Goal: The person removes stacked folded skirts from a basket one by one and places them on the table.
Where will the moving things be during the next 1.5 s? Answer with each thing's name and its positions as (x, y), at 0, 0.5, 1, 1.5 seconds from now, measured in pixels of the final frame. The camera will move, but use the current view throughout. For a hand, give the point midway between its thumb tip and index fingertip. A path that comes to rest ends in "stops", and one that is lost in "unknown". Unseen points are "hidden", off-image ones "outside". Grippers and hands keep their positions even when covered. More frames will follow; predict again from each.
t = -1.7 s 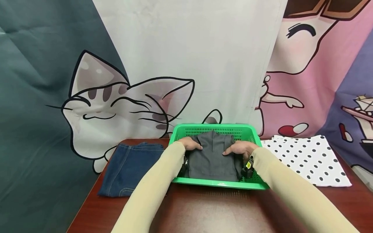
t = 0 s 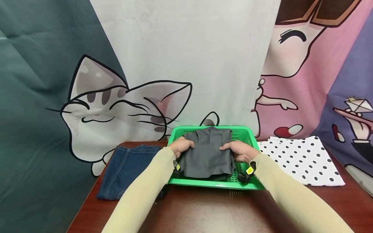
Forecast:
left hand: (190, 144) (192, 136) (191, 133) unknown
right hand: (218, 148) (220, 140) (223, 139) unknown

